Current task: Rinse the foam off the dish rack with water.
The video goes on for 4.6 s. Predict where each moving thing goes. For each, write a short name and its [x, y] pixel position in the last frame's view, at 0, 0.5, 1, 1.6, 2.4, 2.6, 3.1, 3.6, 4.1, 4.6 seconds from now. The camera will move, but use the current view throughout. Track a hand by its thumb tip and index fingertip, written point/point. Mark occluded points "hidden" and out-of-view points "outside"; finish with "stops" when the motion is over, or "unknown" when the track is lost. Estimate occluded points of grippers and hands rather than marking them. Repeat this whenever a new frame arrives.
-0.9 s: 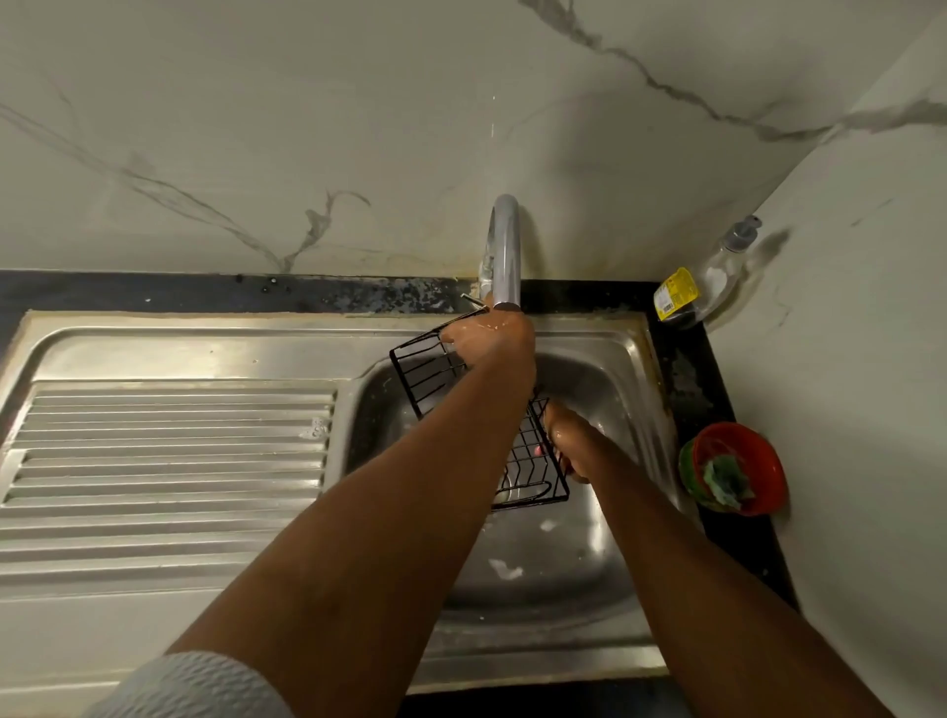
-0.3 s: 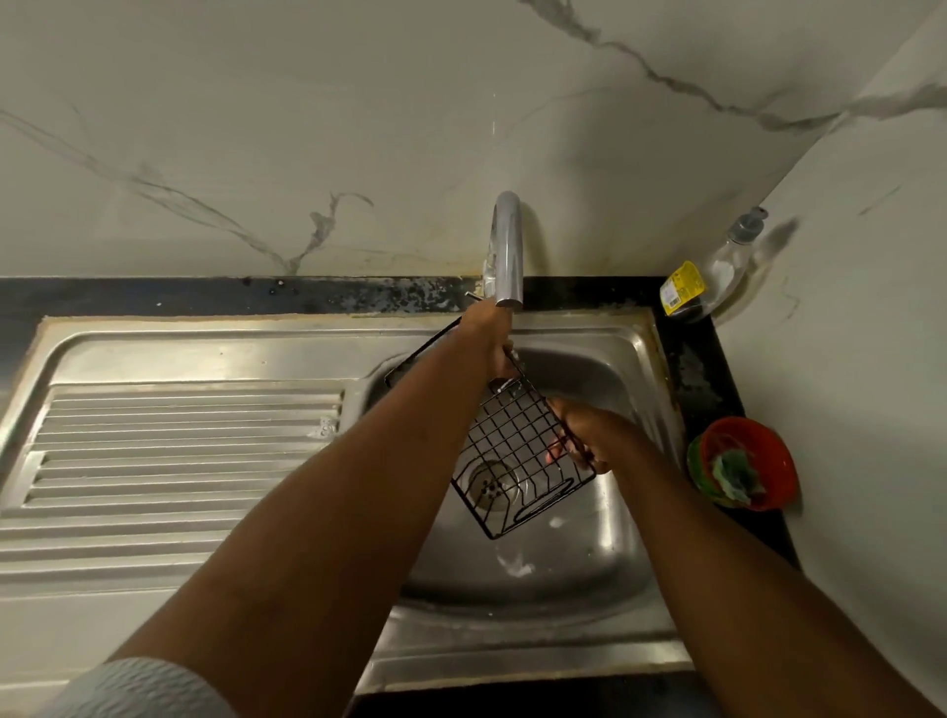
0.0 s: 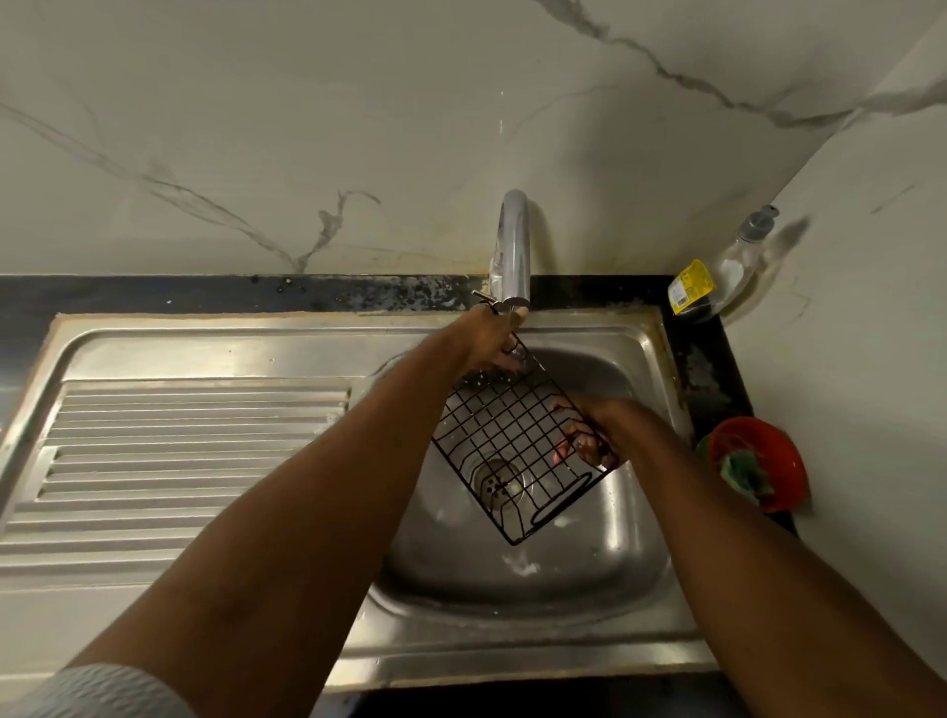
black wire dish rack: [512, 425] [525, 420] [528, 430] [515, 375] [509, 402] [507, 409] [488, 413] [490, 391] [486, 386] [503, 442]
left hand: [527, 312]/[520, 333] [489, 312]/[489, 313] [484, 336]/[482, 368] [429, 336]/[450, 369] [415, 352]/[439, 368] [445, 361]/[441, 381] [433, 366]/[419, 393] [439, 349]/[438, 379] [428, 348]/[431, 376] [461, 424]/[442, 386]
right hand: [552, 402]/[560, 448] [545, 437]/[552, 485] [551, 417]/[569, 457] [606, 361]/[561, 385] [607, 369]/[585, 375] [597, 402]/[588, 397] [549, 350]/[535, 363] [550, 331]/[535, 353] [553, 341]/[533, 351] [553, 408]/[559, 409]

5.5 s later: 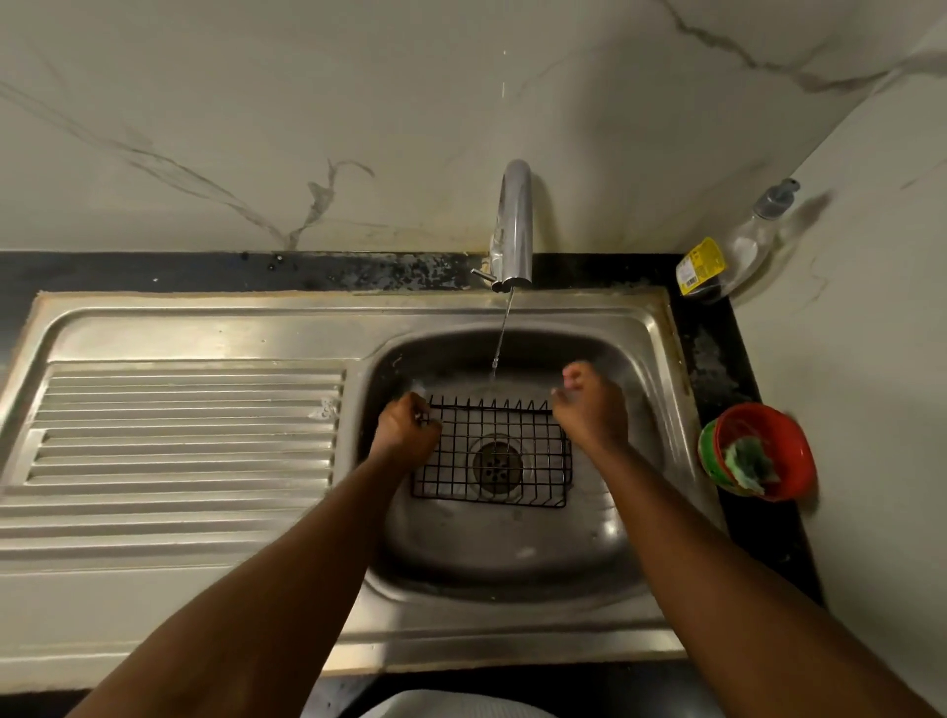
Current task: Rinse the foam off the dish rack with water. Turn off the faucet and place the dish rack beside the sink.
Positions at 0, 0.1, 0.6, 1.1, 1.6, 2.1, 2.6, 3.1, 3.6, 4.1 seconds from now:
black wire dish rack: [491, 452] [491, 452] [491, 452] [491, 451] [500, 436] [505, 459] [506, 429] [503, 446] [452, 436] [163, 489]
left hand: [438, 421]/[427, 405] [437, 397]/[427, 385] [440, 372]/[427, 369] [440, 417]/[410, 411] [449, 414]/[408, 408] [445, 393]/[424, 404] [426, 380]/[417, 371] [420, 385]/[414, 386] [352, 383]/[354, 374] [75, 435]/[62, 417]
right hand: [555, 392]/[562, 377] [532, 343]/[542, 317] [470, 285]/[483, 271] [563, 393]/[574, 399] [567, 397]/[566, 430] [592, 418]/[586, 447] [604, 409]/[592, 445] [616, 406]/[614, 435] [554, 397]/[544, 451] [297, 429]/[305, 459]

